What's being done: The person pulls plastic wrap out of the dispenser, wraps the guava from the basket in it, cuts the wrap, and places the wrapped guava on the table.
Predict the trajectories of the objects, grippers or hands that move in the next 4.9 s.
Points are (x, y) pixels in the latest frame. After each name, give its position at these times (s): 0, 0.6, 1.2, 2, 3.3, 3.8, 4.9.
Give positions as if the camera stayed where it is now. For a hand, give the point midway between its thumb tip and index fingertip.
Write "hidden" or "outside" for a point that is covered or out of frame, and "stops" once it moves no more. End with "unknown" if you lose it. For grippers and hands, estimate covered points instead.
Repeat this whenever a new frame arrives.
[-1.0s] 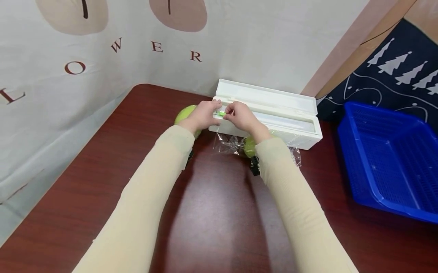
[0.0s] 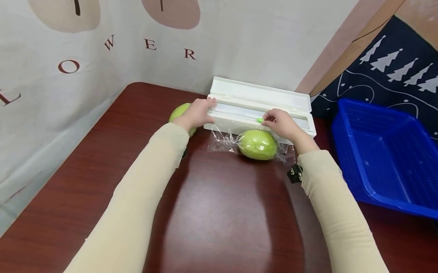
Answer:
small green cutter slider: (260, 120) (273, 123) (286, 125) (289, 126) (311, 131) (308, 134) hidden
clear plastic wrap sheet: (252, 145) (252, 145) (252, 145) (252, 145) (252, 145) (252, 145) (254, 160)
left hand: (209, 112) (209, 113) (209, 112) (210, 112) (210, 112) (210, 116) (227, 137)
right hand: (258, 123) (270, 124) (285, 126) (288, 127) (308, 129) (297, 133) (285, 143)

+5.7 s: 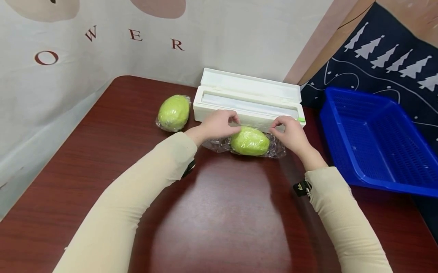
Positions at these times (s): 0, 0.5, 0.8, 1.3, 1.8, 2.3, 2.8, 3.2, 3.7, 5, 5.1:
left hand: (234, 126) (234, 127) (234, 127) (229, 132) (239, 134) (240, 135) (239, 133) (242, 136) (242, 136) (210, 133) (211, 130)
right hand: (266, 129) (268, 137) (267, 141) (244, 139) (244, 139) (265, 142) (268, 143) (261, 129) (259, 122) (248, 142) (248, 142)

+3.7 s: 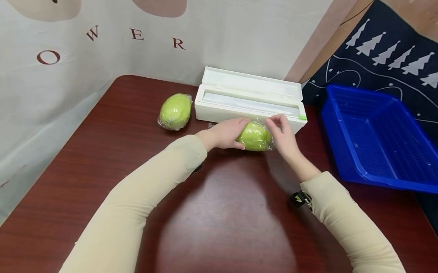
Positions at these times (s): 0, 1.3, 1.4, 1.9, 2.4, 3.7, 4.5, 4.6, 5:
clear plastic wrap sheet: (254, 136) (244, 138) (244, 139) (244, 139) (245, 138) (253, 141) stops
left hand: (243, 135) (211, 131) (213, 128) (227, 108) (219, 133) (245, 141) (235, 136) (230, 136) (234, 138)
right hand: (260, 120) (249, 140) (249, 141) (248, 142) (248, 142) (255, 143) (252, 143) (253, 145) (255, 145)

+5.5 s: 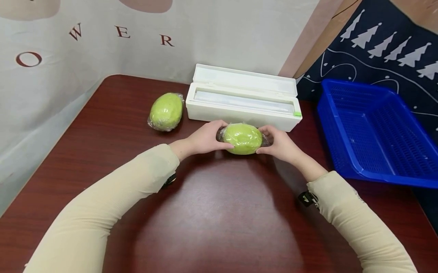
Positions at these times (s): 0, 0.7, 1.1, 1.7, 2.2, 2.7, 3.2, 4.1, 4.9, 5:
green guava: (243, 139) (240, 146) (241, 150) (241, 150) (236, 149) (235, 147) (233, 147) (232, 142) (201, 107) (194, 106)
clear plastic wrap sheet: (243, 139) (240, 146) (241, 150) (241, 150) (236, 149) (235, 147) (233, 147) (232, 142) (201, 109) (194, 106)
left hand: (225, 138) (223, 138) (223, 143) (226, 149) (224, 146) (221, 140) (221, 139) (219, 136) (187, 99) (180, 95)
right hand: (252, 142) (247, 144) (249, 144) (249, 139) (242, 146) (240, 147) (240, 144) (239, 138) (209, 103) (202, 101)

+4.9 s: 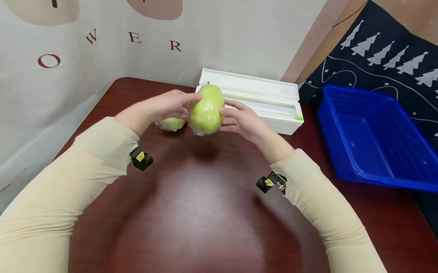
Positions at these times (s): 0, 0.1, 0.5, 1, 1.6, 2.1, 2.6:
green guava: (207, 109) (200, 107) (169, 104) (142, 116) (132, 128) (130, 132) (134, 135)
clear plastic wrap sheet: (207, 111) (200, 108) (169, 104) (142, 117) (132, 128) (130, 133) (134, 135)
left hand: (194, 100) (188, 96) (157, 87) (130, 103) (122, 115) (125, 110) unknown
right hand: (215, 105) (208, 103) (179, 101) (152, 115) (140, 127) (153, 129) unknown

